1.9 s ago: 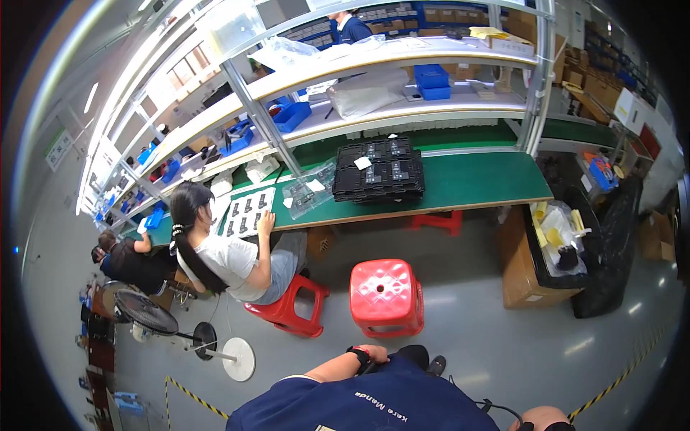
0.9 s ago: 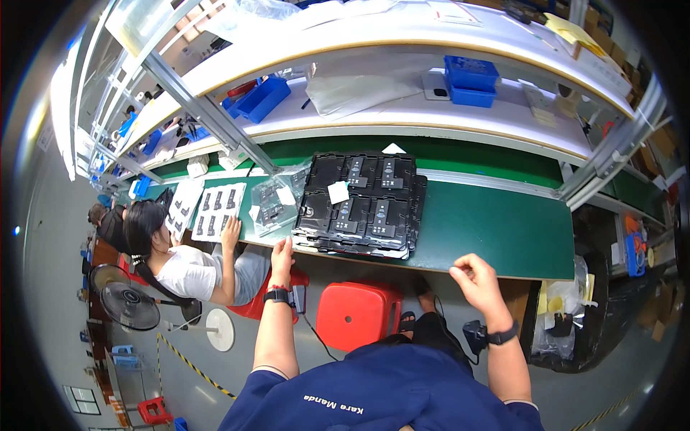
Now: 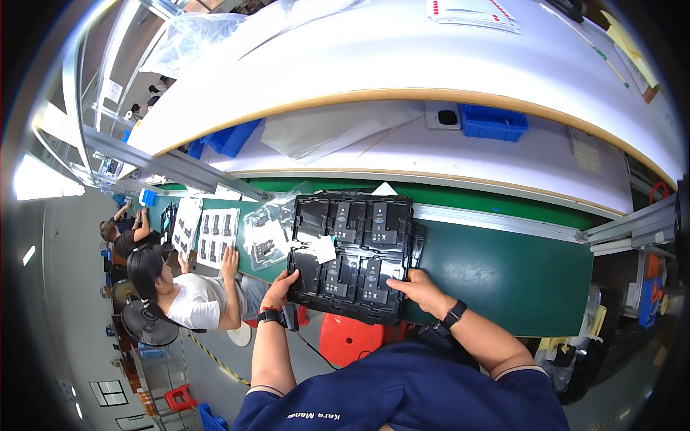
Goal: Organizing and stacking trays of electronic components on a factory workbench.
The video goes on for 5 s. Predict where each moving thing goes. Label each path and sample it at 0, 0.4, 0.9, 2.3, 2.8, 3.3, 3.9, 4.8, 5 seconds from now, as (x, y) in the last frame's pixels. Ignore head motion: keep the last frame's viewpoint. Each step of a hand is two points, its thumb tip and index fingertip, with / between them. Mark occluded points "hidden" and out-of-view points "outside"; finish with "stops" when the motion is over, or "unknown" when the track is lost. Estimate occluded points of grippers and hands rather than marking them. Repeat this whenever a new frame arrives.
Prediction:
black battery tray stack with central label: (350, 254) (352, 255) (349, 256) (330, 278) (313, 338) (319, 410) (342, 373) (499, 279) (493, 280)
left hand: (296, 271)/(300, 273) (303, 275)/(305, 273) (302, 287)/(306, 280) (302, 331)/(304, 319) (315, 394)/(315, 384) outside (348, 421)/(343, 411) (468, 314)/(462, 298) (460, 318)/(449, 306)
right hand: (389, 284)/(388, 278) (393, 283)/(393, 267) (390, 285)/(396, 268) (387, 300)/(384, 273) (362, 338)/(350, 319) (355, 399)/(340, 387) (402, 369)/(389, 347) (542, 307)/(543, 289) (535, 305)/(533, 290)

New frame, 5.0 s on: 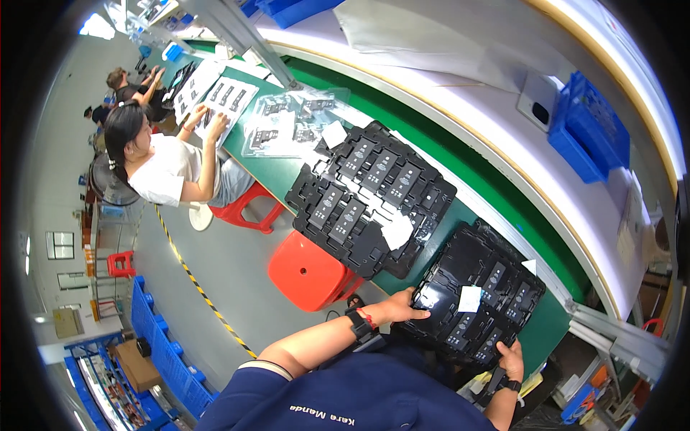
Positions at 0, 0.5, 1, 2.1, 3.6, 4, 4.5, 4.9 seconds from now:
black battery tray stack with central label: (478, 296) (474, 285) (473, 286) (482, 294) (505, 309) (492, 313) (468, 302) (473, 294)
black tray with five batteries: (369, 199) (366, 198) (337, 211) (276, 238) (329, 221) (330, 214) (340, 203) (353, 206)
left hand: (426, 315)/(421, 294) (337, 240)/(343, 242) (297, 252)/(308, 233) (261, 296)/(266, 269) (312, 296)/(316, 269) (301, 287)/(310, 265) (309, 265)/(321, 245) (330, 254)/(337, 245)
right hand: (498, 344)/(504, 328) (498, 338)/(504, 320) (497, 336)/(503, 320) (504, 342)/(508, 328) (531, 284)/(529, 273) (504, 351)/(505, 343) (494, 351)/(496, 341) (496, 347)/(500, 333)

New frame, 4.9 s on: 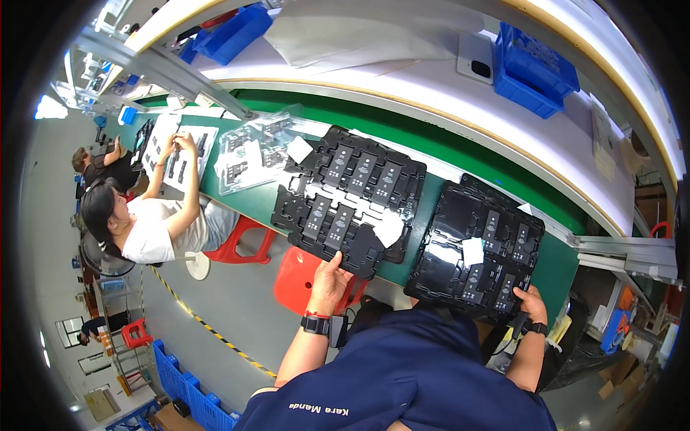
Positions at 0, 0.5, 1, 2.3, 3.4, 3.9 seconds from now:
black tray with five batteries: (347, 205) (347, 202) (331, 209) (346, 201) (292, 272) (325, 228)
black tray stack with four batteries and corner label: (388, 188) (388, 188) (388, 188) hidden hidden (269, 218)
left hand: (339, 254)/(343, 245) (341, 249)/(345, 240) (322, 259)/(325, 245) (296, 196)/(288, 197) (252, 288)/(250, 288) (268, 225)/(265, 223)
right hand: (514, 290)/(514, 278) (521, 276)/(533, 269) (415, 229)/(427, 212) (381, 228)/(400, 215) (329, 286)/(345, 264) (361, 246)/(379, 232)

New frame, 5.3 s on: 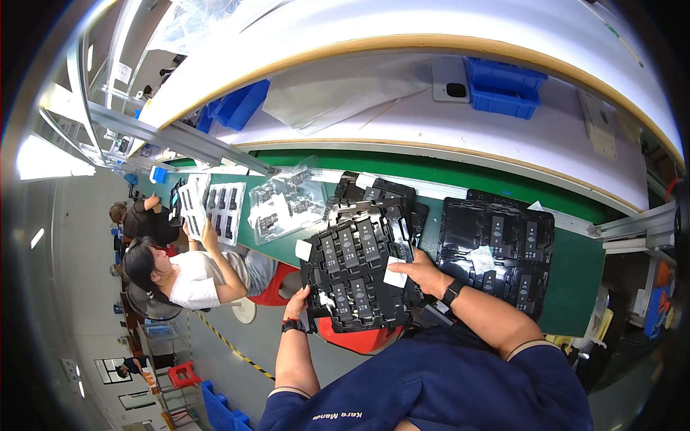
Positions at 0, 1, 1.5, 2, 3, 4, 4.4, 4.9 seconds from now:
black tray with five batteries: (356, 269) (344, 355) (355, 377) (361, 376) (362, 330) (385, 278) (390, 280) (396, 275)
black tray stack with four batteries and corner label: hidden hidden hidden hidden (352, 328) (350, 304) (353, 304) (355, 316)
left hand: (309, 287)/(317, 284) (322, 405)/(328, 392) (348, 426)/(348, 413) (351, 424)/(351, 410) (343, 379)/(342, 362) (347, 326)/(353, 311) (346, 329)/(349, 311) (344, 353)/(347, 333)
right hand: (391, 268)/(390, 255) (367, 338)/(359, 327) (380, 355)/(370, 341) (384, 357)/(378, 345) (400, 313)/(393, 298) (430, 252)/(426, 226) (429, 252)/(425, 233) (430, 257)/(429, 243)

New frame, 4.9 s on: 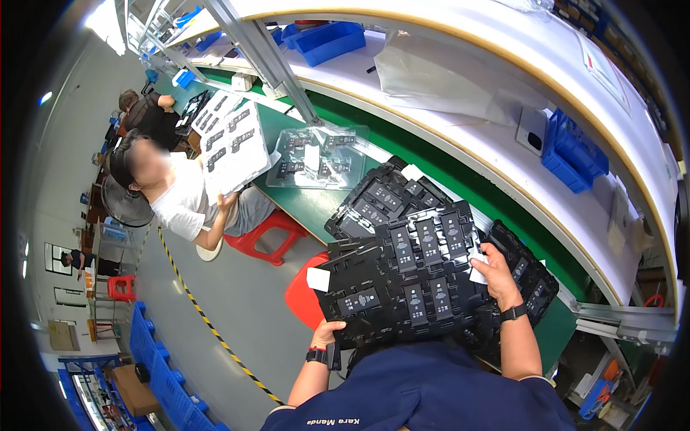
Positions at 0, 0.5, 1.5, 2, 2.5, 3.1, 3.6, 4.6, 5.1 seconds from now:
black tray with five batteries: (433, 267) (443, 245) (400, 224) (409, 237) (498, 308) (533, 373) (536, 362) (537, 339) (537, 339)
black tray stack with four batteries and corner label: (367, 293) (338, 304) (298, 317) (300, 312) (309, 298) (330, 281) (334, 282) (321, 318) (314, 324)
black tray with four batteries in a square: (383, 199) (383, 199) (383, 199) (383, 199) (383, 199) (383, 199) (383, 199) (383, 199) (358, 207)
left hand: (344, 326)/(350, 308) (315, 357)/(314, 338) (277, 369)/(281, 354) (277, 362)/(286, 350) (276, 348)/(285, 335) (284, 325)/(297, 313) (289, 330)/(299, 317) (296, 370)/(302, 354) (297, 379)/(302, 365)
right hand: (471, 262)/(472, 251) (485, 244)/(486, 233) (432, 242)/(447, 243) (442, 249)/(446, 247) (522, 343)/(522, 339) (519, 408)/(514, 404) (521, 392)/(511, 387) (429, 252)/(440, 252) (433, 229)/(431, 227)

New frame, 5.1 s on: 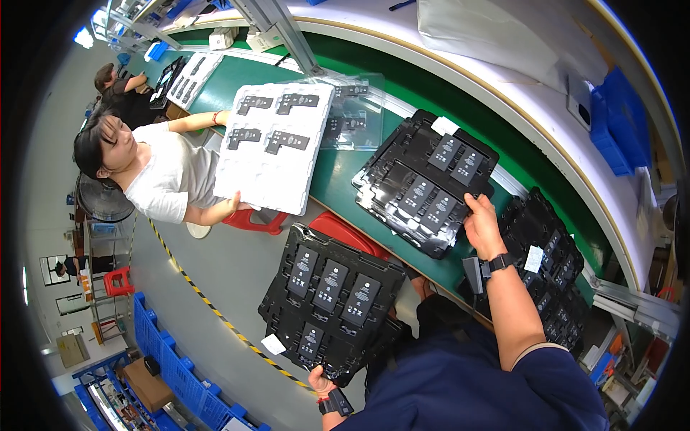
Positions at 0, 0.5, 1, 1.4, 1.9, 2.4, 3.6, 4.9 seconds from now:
black tray stack with four batteries and corner label: (330, 304) (339, 300) (338, 300) (345, 309) (364, 276) (409, 210) (418, 199) (340, 264)
black tray with four batteries in a square: (428, 181) (514, 218) (526, 228) (523, 228) (535, 232) (546, 244) (535, 247) (455, 197)
left hand: (318, 369)/(321, 350) (320, 365)/(320, 344) (317, 367)/(316, 348) (318, 372)/(320, 350) (329, 347)/(325, 326) (371, 279)/(368, 257) (386, 253)/(376, 239) (316, 337)/(312, 318)
right hand: (468, 194)/(466, 191) (551, 242)/(550, 233) (564, 251)/(562, 243) (567, 245)/(561, 238) (572, 248)/(565, 239) (579, 261)/(572, 250) (567, 270)/(564, 262) (493, 211)/(492, 205)

